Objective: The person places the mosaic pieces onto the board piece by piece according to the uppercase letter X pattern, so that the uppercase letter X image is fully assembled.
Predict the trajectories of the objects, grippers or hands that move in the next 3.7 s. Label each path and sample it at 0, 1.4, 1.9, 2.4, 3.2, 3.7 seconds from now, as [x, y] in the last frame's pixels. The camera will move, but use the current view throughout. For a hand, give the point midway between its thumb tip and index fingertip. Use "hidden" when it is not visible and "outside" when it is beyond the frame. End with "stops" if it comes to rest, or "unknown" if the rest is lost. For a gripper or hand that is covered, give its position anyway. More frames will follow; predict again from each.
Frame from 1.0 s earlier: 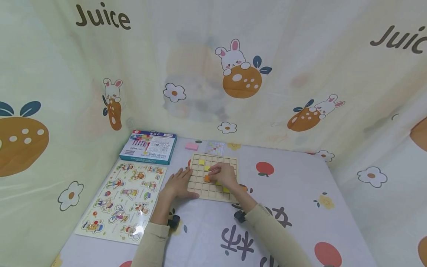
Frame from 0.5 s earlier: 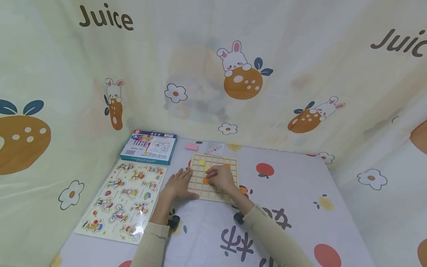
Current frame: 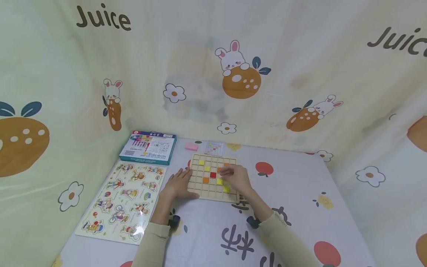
orange square mosaic tile: hidden [241, 184] [227, 182] [211, 182] [198, 185] [198, 186]
right hand: [228, 172] [248, 178] [233, 176] [218, 178] [206, 179] [207, 181]

